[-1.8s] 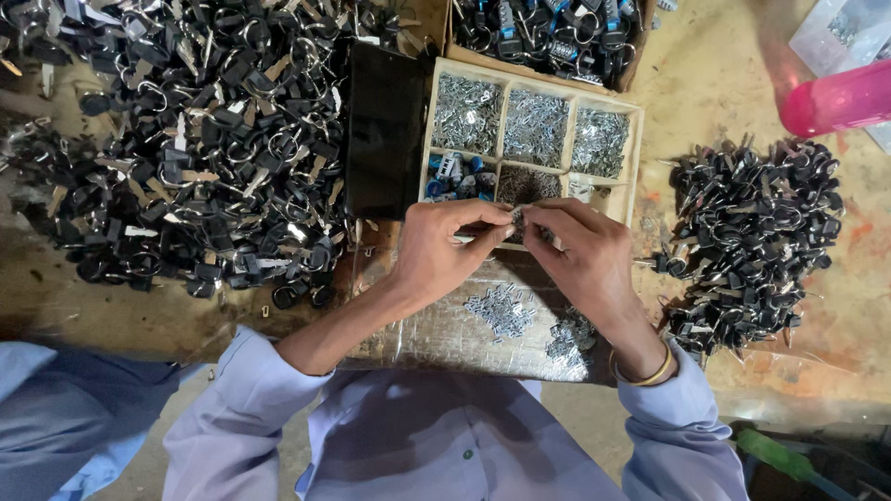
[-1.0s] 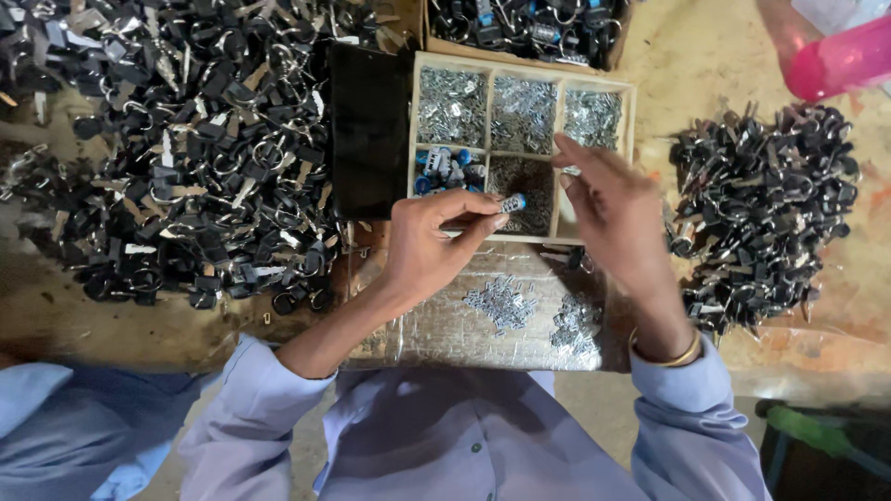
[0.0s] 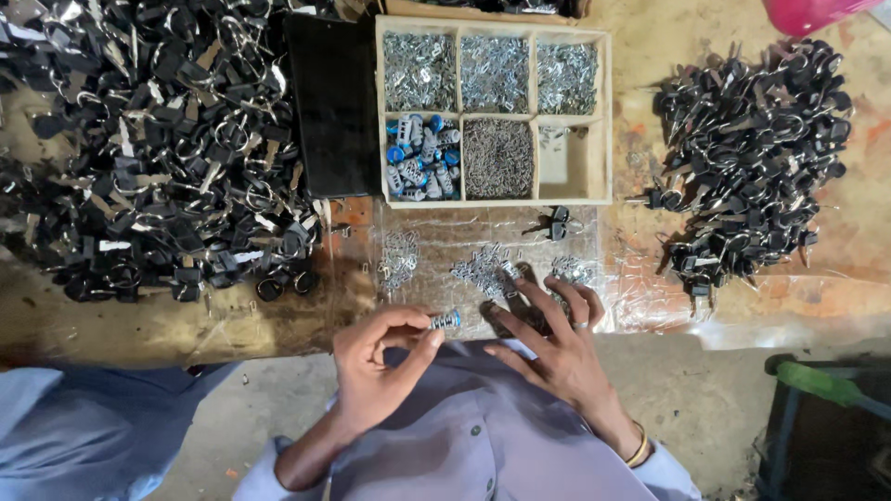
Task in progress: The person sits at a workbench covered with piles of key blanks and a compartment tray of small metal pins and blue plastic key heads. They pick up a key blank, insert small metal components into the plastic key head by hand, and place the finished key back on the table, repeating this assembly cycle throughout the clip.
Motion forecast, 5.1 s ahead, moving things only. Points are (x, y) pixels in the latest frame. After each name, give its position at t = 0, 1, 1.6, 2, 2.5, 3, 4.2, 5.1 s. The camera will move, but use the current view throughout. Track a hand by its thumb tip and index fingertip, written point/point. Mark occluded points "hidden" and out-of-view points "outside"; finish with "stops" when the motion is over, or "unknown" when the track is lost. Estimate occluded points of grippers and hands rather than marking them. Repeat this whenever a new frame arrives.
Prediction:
silver lock cylinder with blue cap: (445, 320) (450, 329) (407, 332) (413, 334) (456, 332) stops
left hand: (433, 336)/(426, 316) (444, 347)/(436, 330) (397, 350)/(391, 336) (411, 352)/(401, 337) (449, 348)/(443, 331) (443, 355)/(436, 343) (449, 352)/(445, 335) (446, 352)/(441, 335)
right hand: (490, 353)/(498, 314) (474, 338)/(471, 326) (424, 325)/(412, 292) (468, 357)/(454, 346) (475, 345)/(474, 327) (483, 330)/(488, 311) (472, 346)/(471, 330) (518, 348)/(513, 338)

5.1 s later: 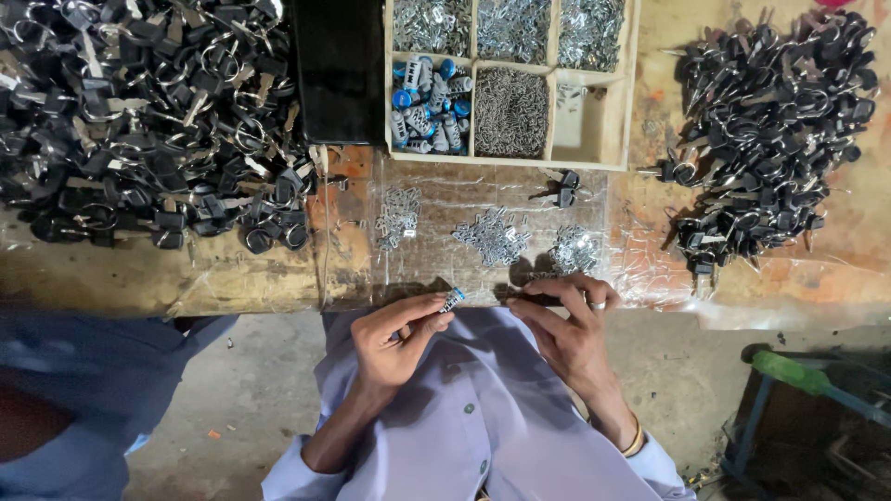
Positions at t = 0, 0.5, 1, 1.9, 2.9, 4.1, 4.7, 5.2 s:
silver lock cylinder with blue cap: (452, 301) (452, 298) (454, 299) (446, 299) (447, 298) (471, 336) (457, 317) (514, 346)
black-headed key set: (564, 188) (564, 188) (564, 188) (564, 188) (564, 188) (564, 188) (519, 303) (548, 320)
left hand: (442, 317)/(439, 299) (444, 316)/(438, 298) (445, 315)/(436, 300) (438, 315)/(433, 300) (438, 315)/(434, 301) (470, 338)/(471, 324) (447, 317)/(455, 305) (445, 435)/(433, 359)
right hand: (516, 316)/(513, 306) (513, 317)/(507, 310) (469, 309)/(483, 298) (479, 320)/(482, 312) (496, 324)/(501, 314) (483, 305)/(483, 304) (506, 316)/(508, 294) (550, 334)/(536, 320)

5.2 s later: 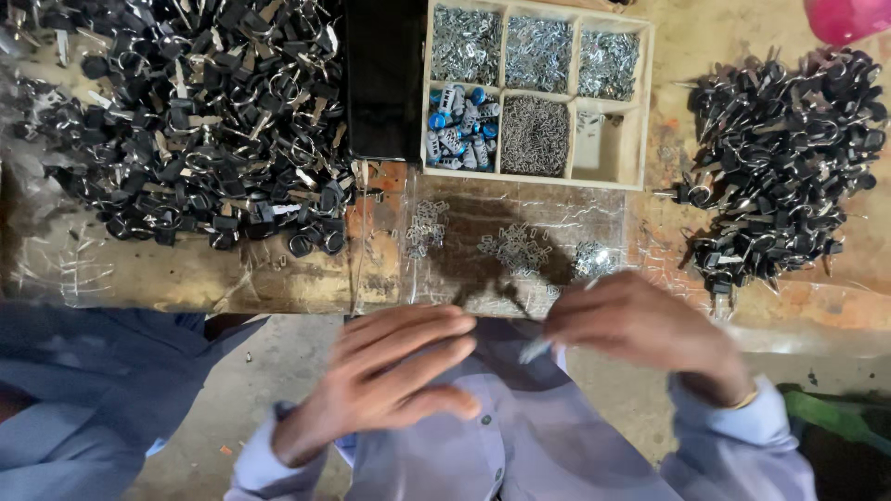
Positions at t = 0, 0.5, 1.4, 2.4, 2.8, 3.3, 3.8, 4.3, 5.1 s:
black-headed key set: (691, 195) (691, 195) (703, 203) (582, 207) (587, 201) (579, 206) stops
left hand: (470, 425)/(462, 350) (215, 446)/(127, 368) (205, 292)/(148, 243) (274, 477)/(180, 467) (490, 156)/(476, 131) (508, 151)/(503, 127) (515, 155)/(518, 126) (516, 157)/(510, 137) (513, 154)/(515, 123)

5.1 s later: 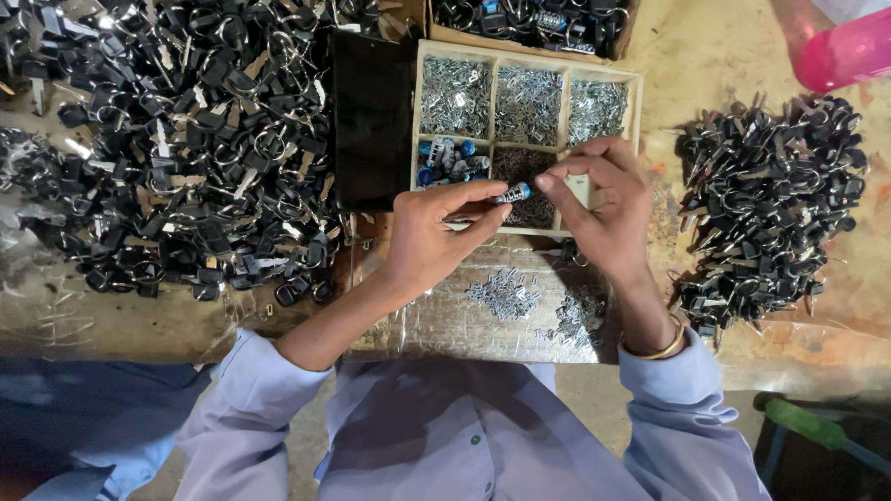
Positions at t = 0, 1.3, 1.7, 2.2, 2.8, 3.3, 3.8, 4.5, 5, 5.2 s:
right hand: (542, 186)/(549, 173) (519, 205)/(514, 193) (537, 188)/(539, 178) (523, 205)/(514, 193) (535, 195)/(537, 182) (530, 198)/(525, 188) (524, 206)/(521, 185) (541, 187)/(542, 175) (534, 205)/(530, 189) (536, 206)/(520, 190)

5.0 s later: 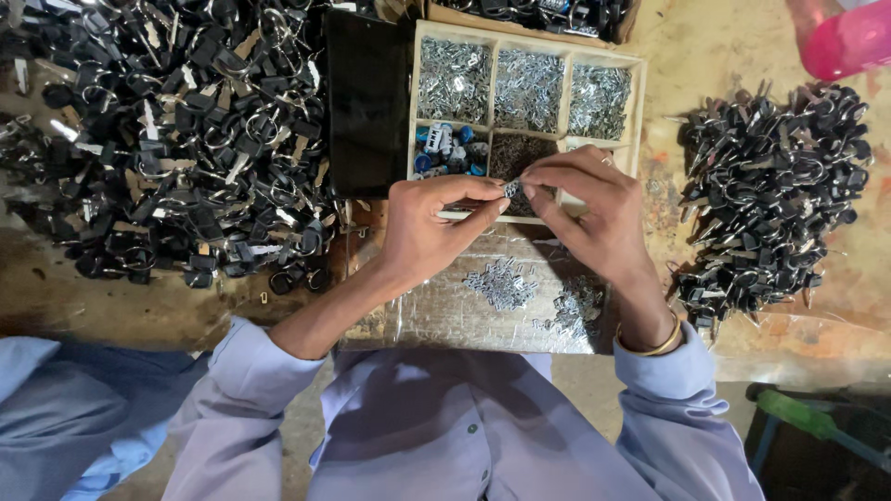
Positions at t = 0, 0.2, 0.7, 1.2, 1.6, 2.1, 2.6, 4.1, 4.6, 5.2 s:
silver lock cylinder with blue cap: (511, 188) (510, 192) (514, 189) (434, 260) (386, 329) (392, 347) (433, 347) (480, 350) (470, 342) (471, 342)
left hand: (497, 204)/(498, 187) (496, 205)/(499, 188) (499, 202)/(497, 187) (420, 275)/(409, 254) (379, 344)/(368, 322) (388, 363)/(379, 344) (425, 361)/(420, 342) (470, 365)/(469, 348) (462, 361)/(458, 337) (462, 360)/(459, 337)
right hand: (533, 193)/(529, 176) (535, 194)/(519, 178) (571, 253)/(570, 238) (455, 344)/(466, 312) (448, 346)/(464, 307) (437, 365)/(448, 310) (472, 391)/(466, 382) (539, 340)/(543, 324) (518, 368)/(556, 332) (510, 363)/(505, 355)

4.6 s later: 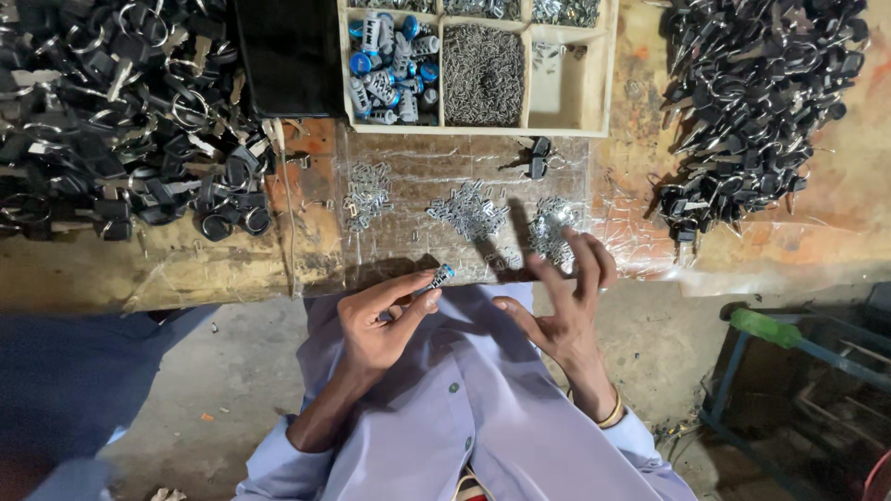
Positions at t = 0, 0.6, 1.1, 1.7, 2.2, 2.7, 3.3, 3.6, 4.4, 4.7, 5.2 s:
right hand: (493, 299)/(531, 257) (485, 296)/(478, 287) (469, 286)/(472, 275) (480, 295)/(494, 266) (460, 291)/(464, 280) (451, 292)/(463, 277) (457, 289)/(477, 252) (455, 297)/(477, 263) (449, 290)/(454, 283) (471, 299)/(467, 283) (489, 302)/(492, 294)

